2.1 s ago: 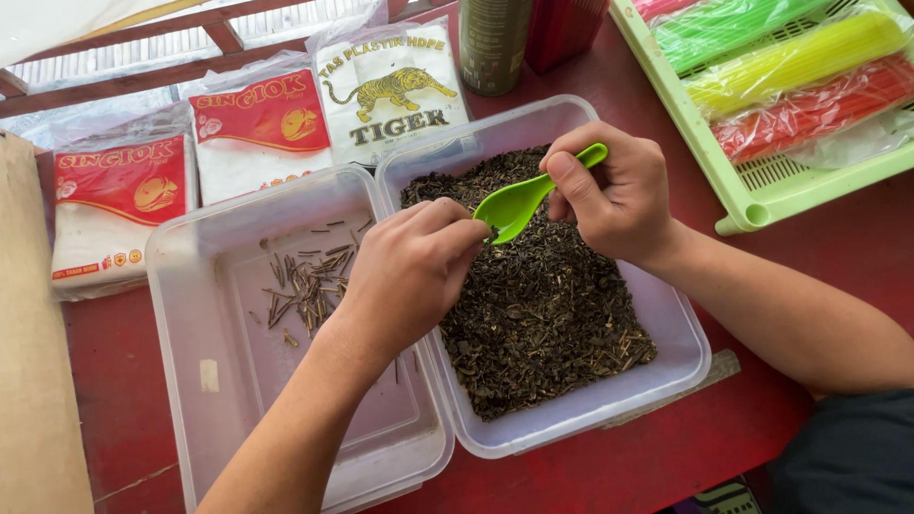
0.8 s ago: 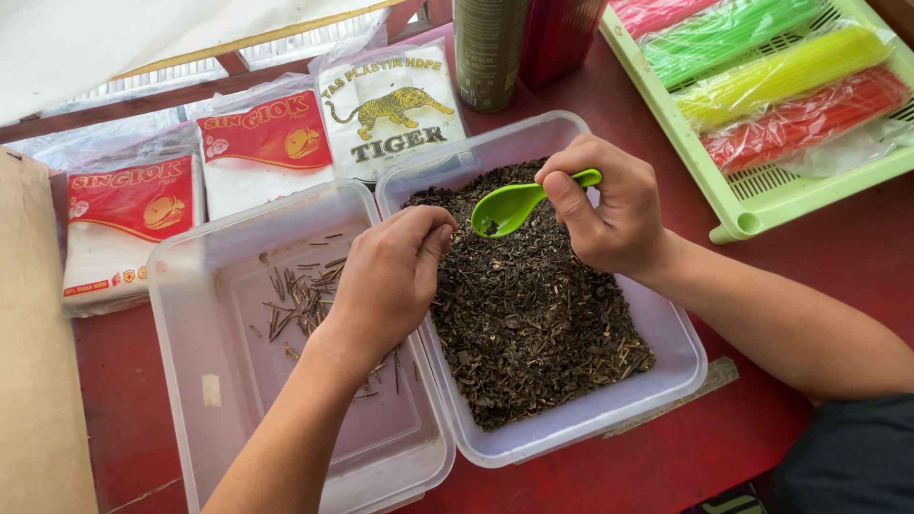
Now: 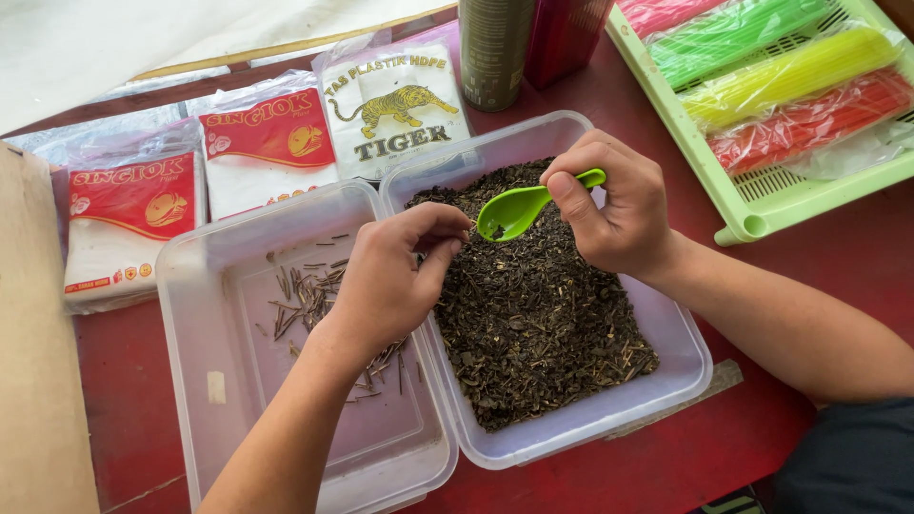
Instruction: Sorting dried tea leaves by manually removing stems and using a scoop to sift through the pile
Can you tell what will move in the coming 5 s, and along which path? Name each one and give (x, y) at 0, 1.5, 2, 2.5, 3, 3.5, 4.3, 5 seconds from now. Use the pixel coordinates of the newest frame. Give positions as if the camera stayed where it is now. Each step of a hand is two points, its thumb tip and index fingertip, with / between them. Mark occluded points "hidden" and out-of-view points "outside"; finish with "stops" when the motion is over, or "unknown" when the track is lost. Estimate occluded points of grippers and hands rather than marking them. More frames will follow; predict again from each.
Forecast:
green plastic spoon: (526, 203) (506, 189) (512, 179) (475, 188) (470, 217) (476, 220) (517, 210) (501, 221)
left hand: (455, 238)/(473, 225) (375, 298)/(367, 315) (422, 261)/(409, 272) (406, 243)/(416, 206) (406, 245)/(417, 202) (407, 248)/(422, 208) (450, 266)/(454, 260) (447, 288)/(444, 282)
right hand: (555, 165)/(544, 178) (537, 176)/(516, 171) (520, 189)/(516, 180) (514, 210)/(490, 196) (513, 218)/(483, 210) (516, 219)/(492, 213) (560, 205)/(536, 198) (539, 219)/(514, 211)

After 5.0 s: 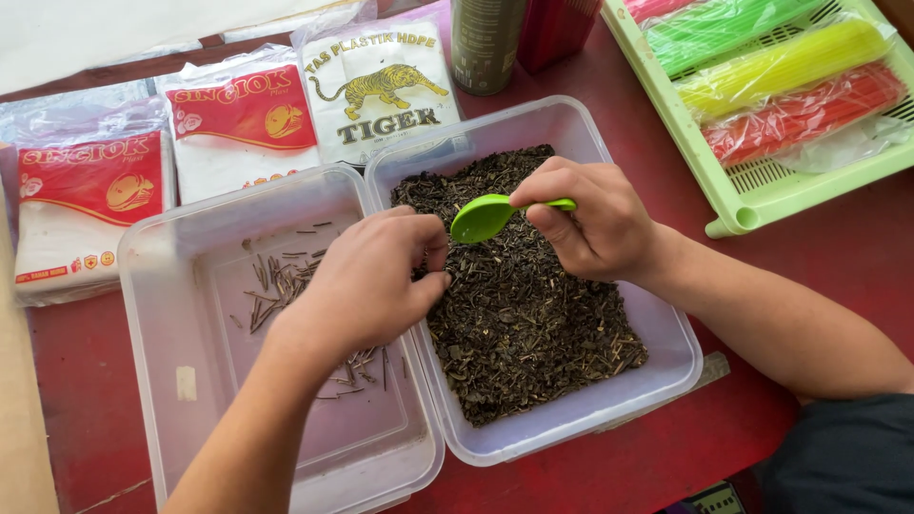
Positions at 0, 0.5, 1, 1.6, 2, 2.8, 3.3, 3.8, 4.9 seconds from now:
green plastic spoon: (496, 213) (496, 212) (505, 196) (515, 212) (513, 210) (499, 215) (501, 217) (511, 205) (509, 211)
left hand: (437, 281)/(434, 275) (452, 287)/(443, 283) (452, 262)/(443, 265) (451, 257)/(441, 260) (442, 251)/(440, 253) (437, 283)/(456, 276) (434, 277)/(467, 271) (434, 256)/(467, 240) (426, 258)/(455, 237)
right hand: (536, 211)/(509, 202) (536, 210)/(513, 202) (547, 199)/(525, 187) (539, 172)/(523, 186) (541, 152)/(526, 176) (533, 183)/(517, 193) (534, 176)/(518, 189) (545, 146)/(528, 169) (540, 150)/(525, 171)

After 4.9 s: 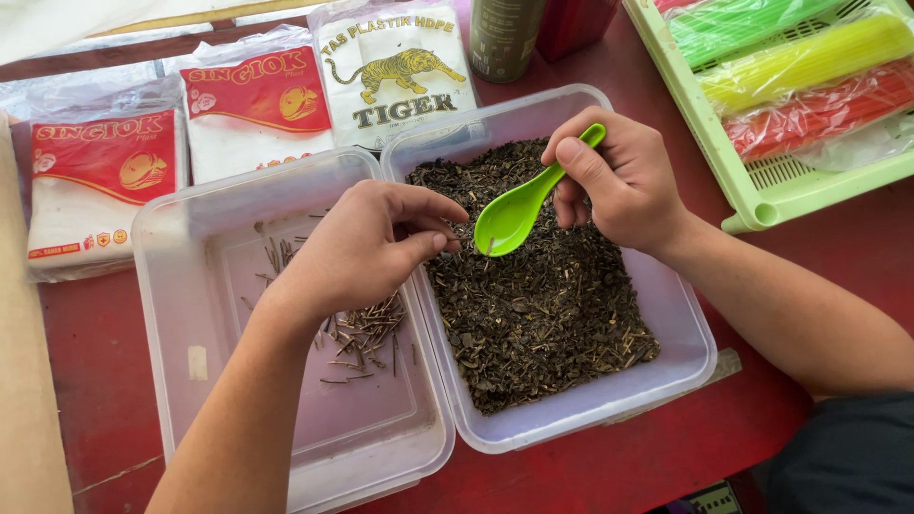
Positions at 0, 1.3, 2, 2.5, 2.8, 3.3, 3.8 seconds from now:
left hand: (441, 245)/(471, 225) (448, 260)/(473, 251) (459, 262)/(473, 257) (455, 235)/(462, 224) (446, 232)/(448, 227) (444, 237)/(434, 220) (411, 215)/(397, 216)
right hand: (560, 139)/(543, 161) (572, 135)/(552, 154) (578, 130)/(557, 150) (584, 130)/(560, 148) (577, 130)/(564, 147) stops

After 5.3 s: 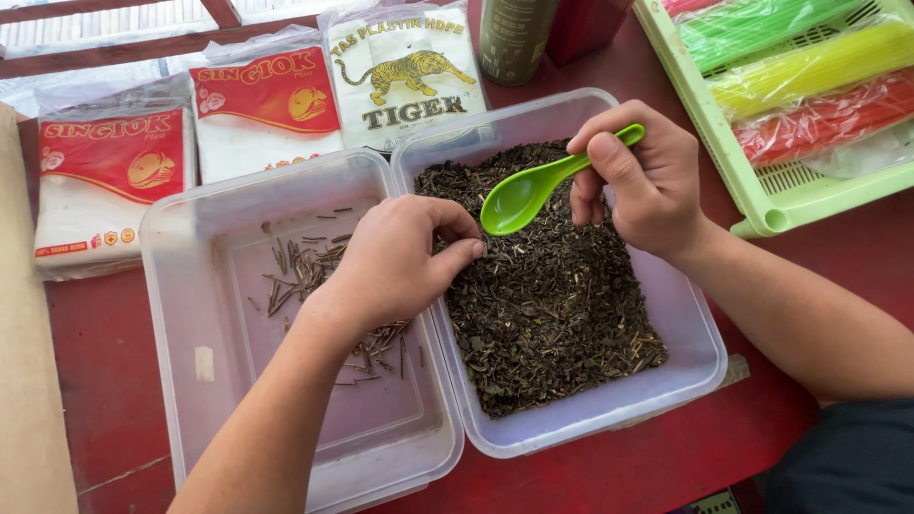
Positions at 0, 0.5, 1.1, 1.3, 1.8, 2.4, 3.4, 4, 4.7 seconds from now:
green plastic spoon: (537, 187) (536, 187) (536, 188) (537, 188) (537, 187) (536, 189) (585, 210) (570, 212) (540, 205)
left hand: (478, 247)/(477, 248) (473, 257)/(477, 250) (471, 258)/(468, 252) (472, 255)/(469, 249) (473, 255)/(470, 249) (478, 262)/(467, 256) (479, 252)/(461, 254) (482, 247)/(472, 249) (488, 263)/(477, 254)
right hand: (600, 137)/(574, 152) (590, 137)/(569, 152) (589, 136)/(569, 151) (591, 136)/(570, 152) (589, 137)/(569, 152) (592, 139)/(571, 153) (614, 163)/(607, 173) (609, 126)/(594, 158) (565, 164)/(555, 178)

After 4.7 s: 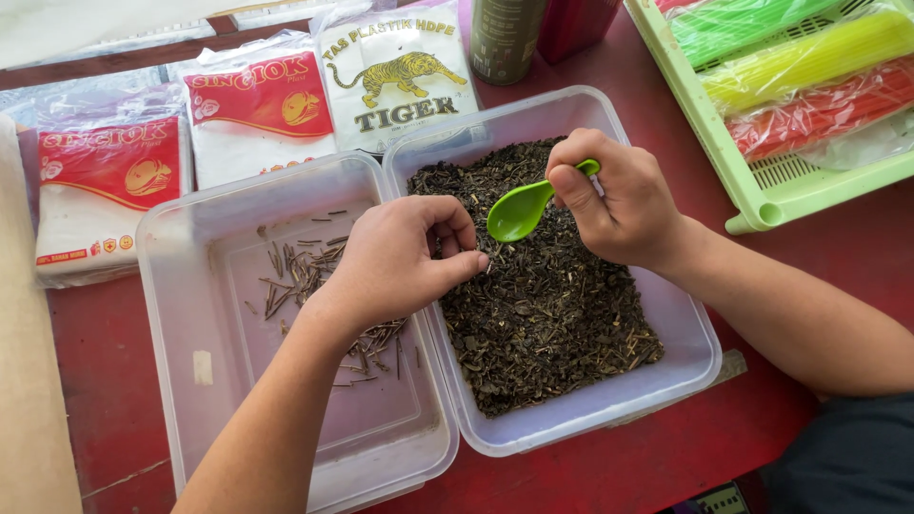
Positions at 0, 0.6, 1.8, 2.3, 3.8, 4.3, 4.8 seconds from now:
green plastic spoon: (531, 203) (532, 197) (534, 189) (532, 194) (534, 193) (533, 193) (519, 184)
left hand: (481, 262)/(470, 253) (500, 244)/(472, 256) (475, 247)/(477, 242) (467, 245)/(477, 245) (474, 225)/(461, 247) (345, 307)/(331, 307) (412, 249)/(396, 258)
right hand: (555, 162)/(546, 176) (574, 131)/(568, 149) (587, 130)/(577, 145) (584, 135)/(574, 149) (578, 134)/(571, 150) (581, 132)/(574, 148) (561, 156)/(542, 159)

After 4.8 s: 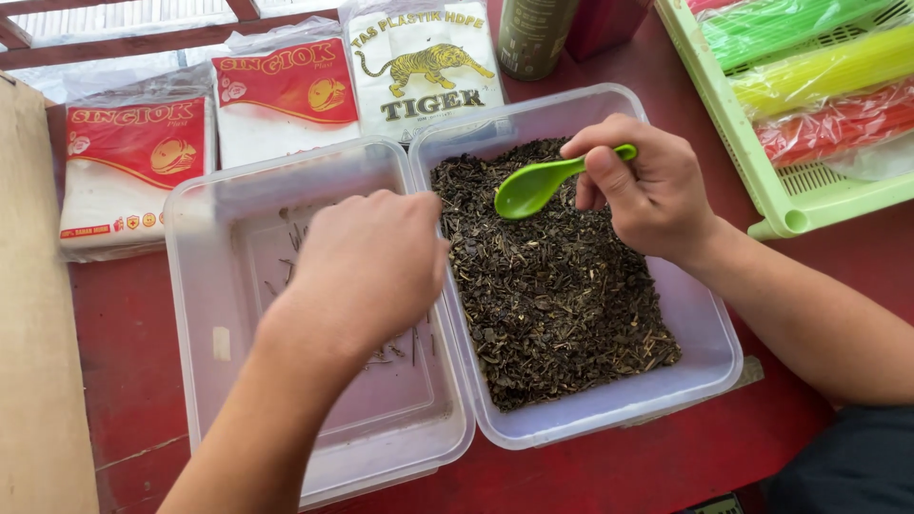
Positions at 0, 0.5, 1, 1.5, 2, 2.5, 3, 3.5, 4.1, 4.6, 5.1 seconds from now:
green plastic spoon: (546, 180) (535, 154) (532, 203) (559, 139) (521, 154) (526, 168) (520, 188) (546, 193) (560, 210) (558, 201) (560, 198)
left hand: (434, 240)/(417, 249) (451, 220)/(438, 210) (442, 223)/(449, 165) (443, 223)/(452, 173) (442, 222)/(453, 176) (442, 222)/(455, 181) (446, 223)/(454, 182) (450, 224)/(455, 183) (463, 237)/(451, 231) (492, 222)/(485, 220) (498, 261)/(504, 240)
right hand: (591, 153)/(570, 156) (563, 186)/(542, 157) (562, 239)/(539, 224) (591, 175)/(572, 153) (545, 181)/(529, 164) (548, 185)/(533, 174) (558, 186)/(532, 185) (607, 163)/(575, 181) (633, 199)/(594, 204) (635, 211)/(593, 203) (626, 196)/(595, 192)

